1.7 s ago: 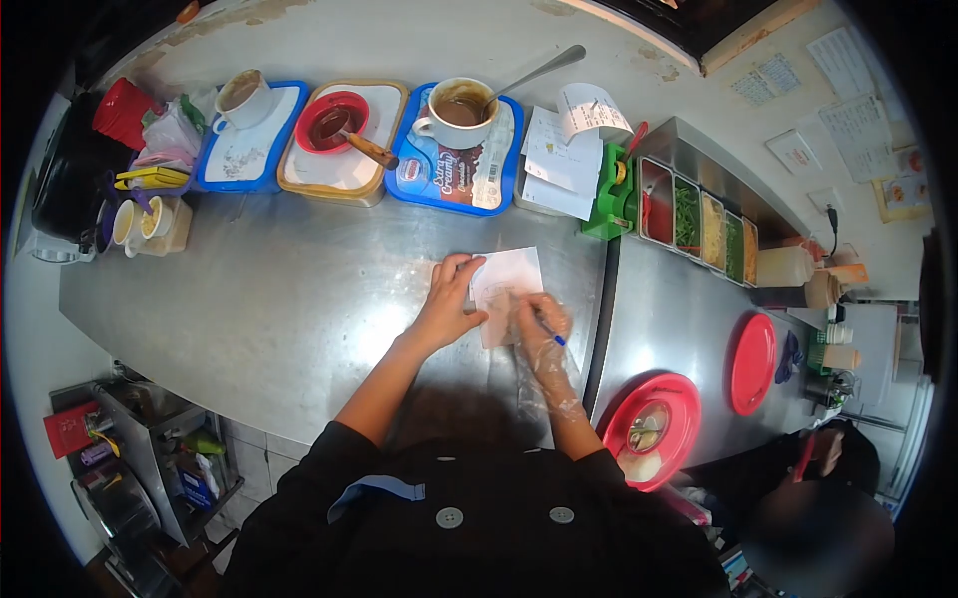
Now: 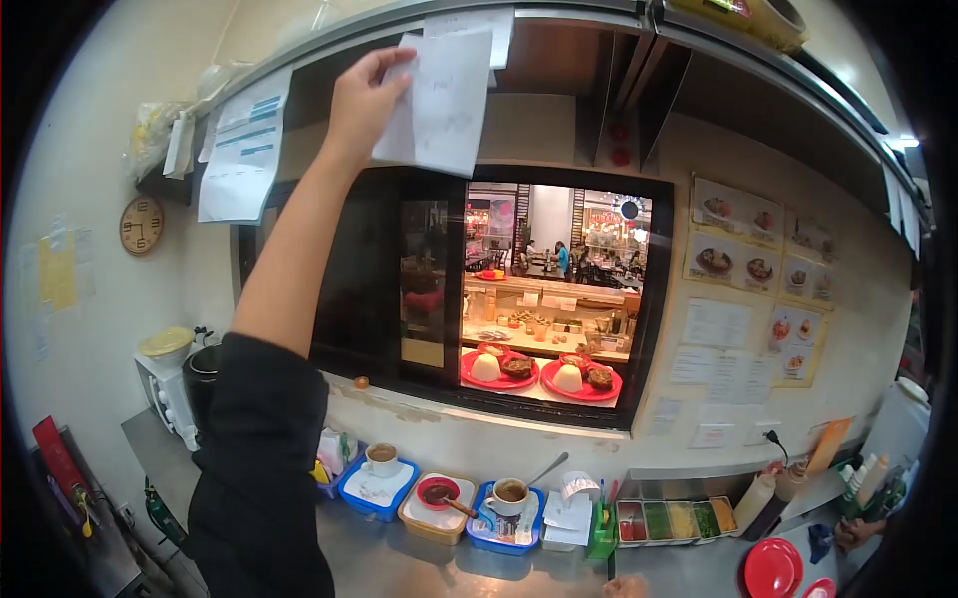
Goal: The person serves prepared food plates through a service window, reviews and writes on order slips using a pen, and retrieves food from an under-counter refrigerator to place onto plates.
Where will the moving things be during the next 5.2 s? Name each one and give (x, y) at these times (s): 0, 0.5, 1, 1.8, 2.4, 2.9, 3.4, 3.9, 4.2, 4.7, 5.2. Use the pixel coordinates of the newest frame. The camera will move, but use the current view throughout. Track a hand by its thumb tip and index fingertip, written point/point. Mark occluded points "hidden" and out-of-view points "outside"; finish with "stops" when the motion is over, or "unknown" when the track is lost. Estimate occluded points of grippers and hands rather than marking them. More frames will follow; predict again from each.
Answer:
white paper order slip: (437, 103) (400, 86) (365, 71) stops
black-framed tinted sliding window pane: (382, 275) (382, 275) (382, 275) (403, 299) (469, 316) (568, 364) stops
red plate with rice and a soup bowl: outside outside outside outside outside outside outside outside outside (561, 597) outside

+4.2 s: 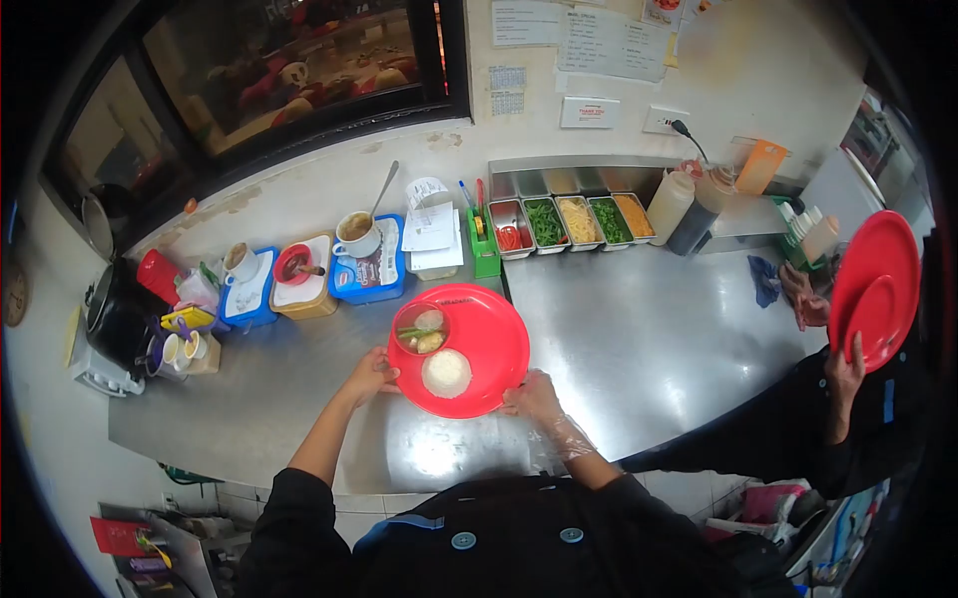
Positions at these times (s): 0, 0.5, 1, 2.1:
left hand: (401, 367)/(398, 350) (397, 359)/(396, 349) (487, 462)/(493, 438) outside
right hand: (505, 388)/(502, 382) (510, 377)/(515, 370) (652, 548)/(646, 536) outside

